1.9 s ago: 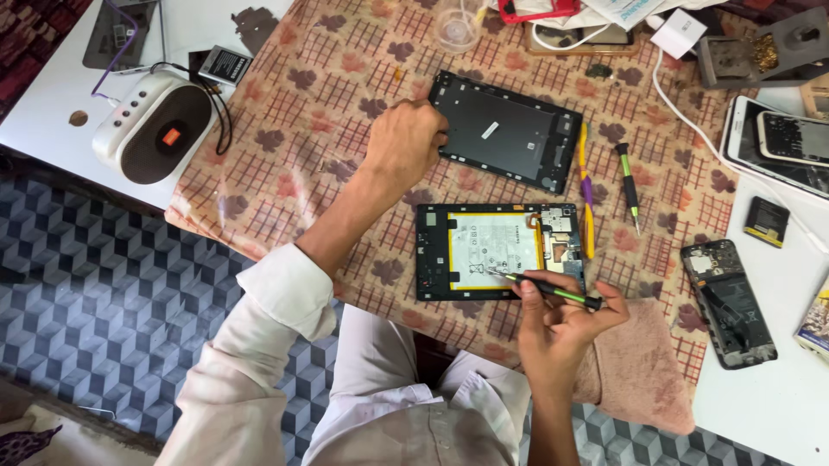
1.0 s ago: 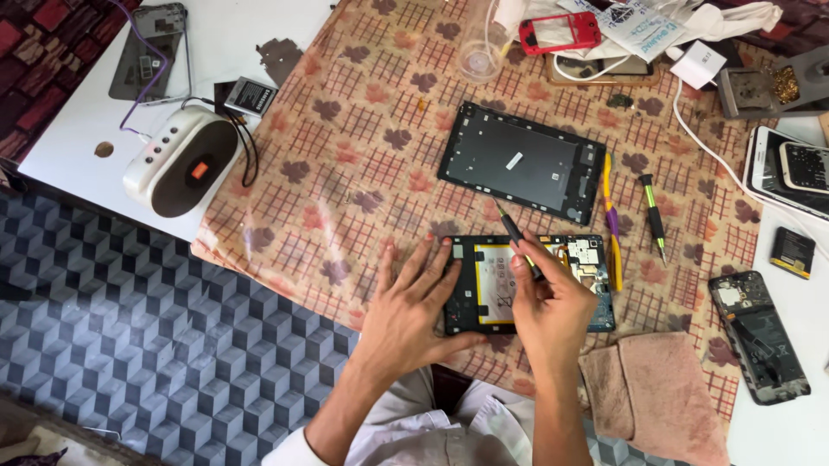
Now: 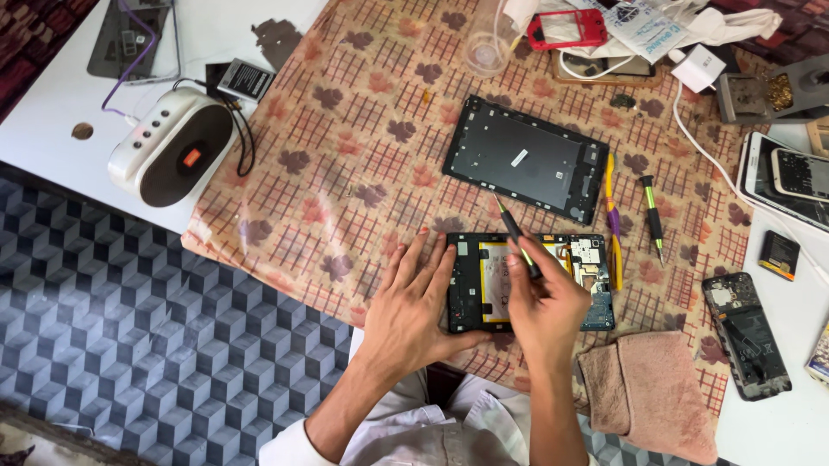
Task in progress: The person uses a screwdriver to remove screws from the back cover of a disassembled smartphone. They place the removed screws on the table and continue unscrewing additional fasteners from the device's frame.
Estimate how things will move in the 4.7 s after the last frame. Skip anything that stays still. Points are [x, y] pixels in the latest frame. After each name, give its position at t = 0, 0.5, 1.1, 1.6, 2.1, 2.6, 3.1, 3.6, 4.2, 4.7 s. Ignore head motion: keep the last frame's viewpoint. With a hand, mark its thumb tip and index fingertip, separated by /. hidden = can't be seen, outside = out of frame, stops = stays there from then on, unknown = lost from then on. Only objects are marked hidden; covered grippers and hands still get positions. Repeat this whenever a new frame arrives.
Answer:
black and green precision screwdriver: [518, 238] [540, 316] [537, 356] [527, 346] [523, 339] [523, 340] [521, 339] [561, 327] [538, 277] [530, 292]
left hand: [485, 339]/[446, 246] [491, 341]/[459, 253] [456, 346]/[459, 246] [433, 301]/[451, 239] [455, 293]/[456, 233] [455, 294]/[458, 234] [459, 293]/[459, 235] [457, 300]/[463, 241] [453, 300]/[458, 243] [444, 300]/[462, 241]
right hand: [514, 258]/[523, 237] [544, 327]/[557, 321] [544, 362]/[556, 351] [536, 354]/[549, 347] [530, 351]/[541, 342] [529, 348]/[541, 340] [526, 348]/[537, 340] [568, 333]/[581, 322] [546, 283]/[571, 262] [521, 296]/[552, 282]

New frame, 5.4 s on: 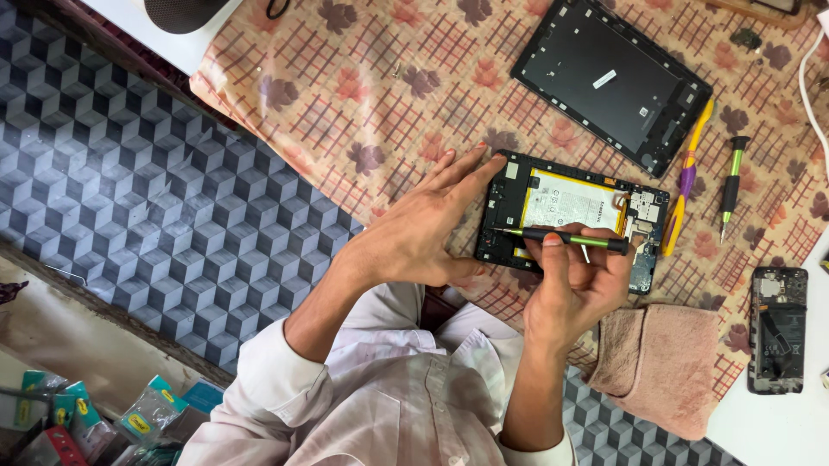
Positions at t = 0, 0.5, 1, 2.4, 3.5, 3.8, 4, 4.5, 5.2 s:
black and green precision screwdriver: [562, 237] [563, 235] [562, 236] [547, 197] [534, 189] [530, 197] [541, 197] [542, 228] [538, 237]
left hand: [473, 274]/[495, 155] [473, 273]/[495, 153] [472, 269]/[495, 152] [515, 257]/[505, 131] [513, 270]/[490, 133] [506, 268]/[491, 130] [492, 269]/[493, 137] [473, 276]/[489, 151] [482, 284]/[493, 157]
right hand: [549, 238]/[587, 232] [551, 237]/[589, 231] [549, 237]/[587, 233] [522, 205]/[592, 174] [504, 208]/[569, 166] [503, 218]/[565, 182] [510, 215]/[578, 181] [517, 250]/[593, 222] [515, 246]/[592, 220]

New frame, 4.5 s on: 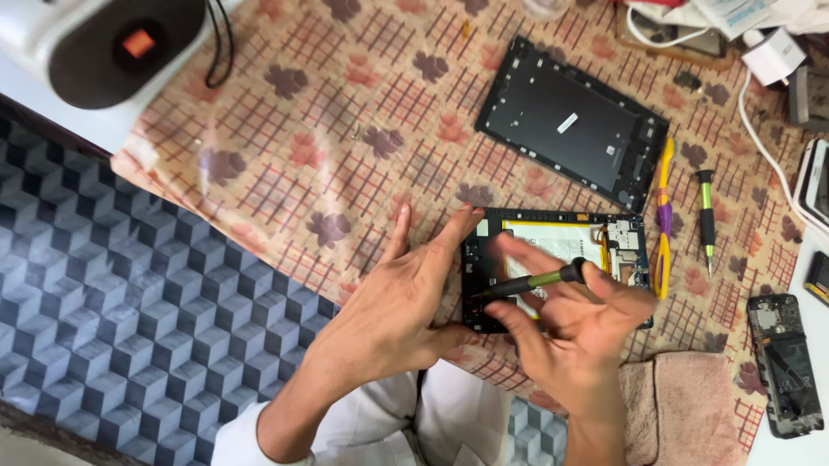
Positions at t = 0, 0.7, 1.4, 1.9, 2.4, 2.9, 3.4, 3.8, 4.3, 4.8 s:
black and green precision screwdriver: [528, 282] [528, 295] [583, 125] [603, 234] [568, 264] [572, 258] [589, 268] [616, 281] [597, 319] [575, 368]
left hand: [461, 343]/[462, 207] [473, 352]/[467, 213] [466, 342]/[472, 215] [468, 346]/[456, 202] [476, 352]/[468, 209] [484, 343]/[467, 207] [478, 293]/[457, 208] [471, 293]/[464, 233] [498, 330]/[495, 270] [489, 337]/[457, 292]
right hand: [505, 308]/[583, 273] [504, 306]/[584, 272] [597, 125]/[652, 123] [626, 230]/[697, 226] [593, 260]/[651, 254] [595, 254]/[656, 247] [619, 263]/[678, 253] [651, 276]/[715, 267] [610, 320]/[681, 297] [585, 370]/[627, 371]

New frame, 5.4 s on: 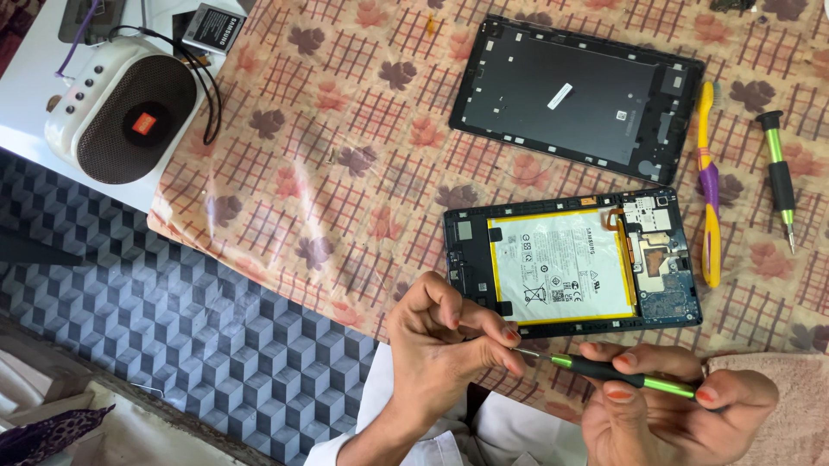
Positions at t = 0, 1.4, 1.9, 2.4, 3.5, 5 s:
black and green precision screwdriver: [619, 375] [629, 343] [626, 345] [641, 363] [635, 371] [619, 361]
left hand: [502, 332]/[452, 315] [501, 296]/[471, 266] [470, 316]/[438, 275] [485, 336]/[464, 281] [509, 358]/[482, 277] [505, 367]/[493, 284]
right hand: [621, 378]/[694, 388] [610, 338]/[693, 363] [590, 332]/[700, 351] [619, 343]/[711, 377] [598, 357]/[710, 372] [601, 356]/[677, 330]

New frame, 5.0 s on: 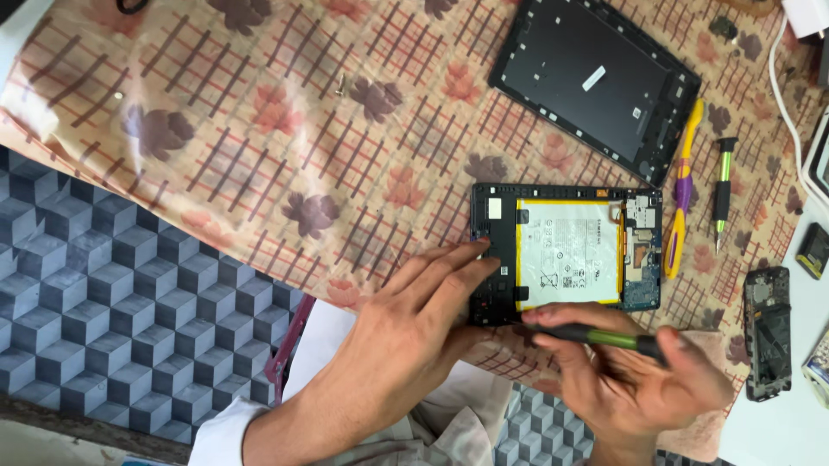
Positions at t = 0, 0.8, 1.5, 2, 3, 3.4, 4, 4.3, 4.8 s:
black and green precision screwdriver: [593, 337] [546, 324] [547, 258] [538, 246] [504, 271] [528, 215] [532, 231] [553, 232] [532, 219]
opened tablet with exposed battery: [567, 251] [567, 251] [567, 251] [567, 251] [563, 250] [590, 205] [609, 197] stops
black tablet back cover: [597, 80] [597, 80] [597, 80] [597, 80] [597, 80] [596, 59] [625, 46] [585, 51] [604, 44]
left hand: [481, 341]/[485, 261] [453, 327]/[455, 247] [502, 183]/[533, 62] outside [436, 302]/[469, 174] [464, 247]/[503, 135] [479, 249]/[501, 111] [488, 180]/[448, 116] [423, 117]/[408, 101]
right hand: [567, 329]/[660, 316] [533, 341]/[541, 314] [516, 280]/[600, 239] [510, 277]/[527, 241] [487, 296]/[526, 247] [516, 240]/[551, 188] [508, 255]/[537, 207] [512, 252]/[597, 196] [505, 247]/[578, 187]

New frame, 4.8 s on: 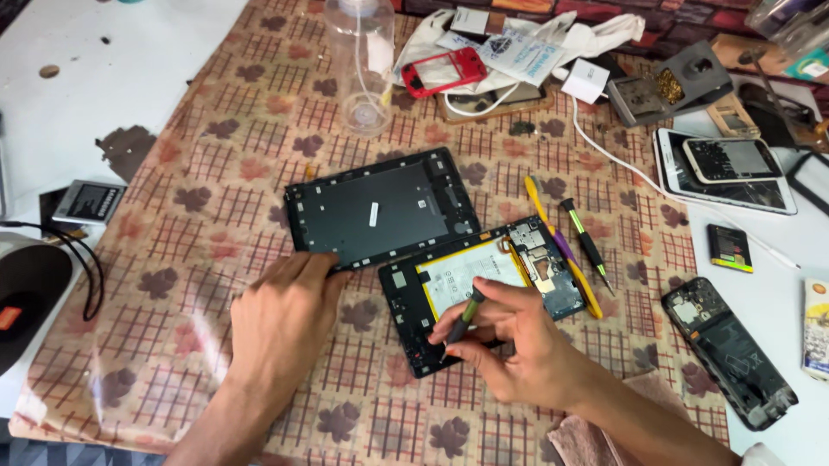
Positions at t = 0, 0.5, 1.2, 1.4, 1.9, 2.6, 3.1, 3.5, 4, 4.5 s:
black and green precision screwdriver: [462, 321] [475, 327] [484, 331] [479, 341] [494, 315] [490, 266] [450, 192] [429, 202] [426, 200] [486, 175]
left hand: [343, 275]/[329, 267] [403, 295]/[391, 257] [437, 389]/[418, 264] [437, 389]/[418, 266] [443, 380]/[420, 263] [443, 373]/[421, 266] [446, 370]/[423, 274] [445, 375]/[423, 277] [442, 376]/[427, 273] [440, 372]/[416, 258]
right hand: [460, 351]/[477, 283] [472, 349]/[475, 297] [483, 365]/[483, 312] [482, 362]/[474, 323] [500, 346]/[522, 282] [489, 274]/[531, 223] [451, 193]/[499, 170] [434, 203]/[476, 180] [433, 202]/[473, 179] [484, 176]/[532, 135]

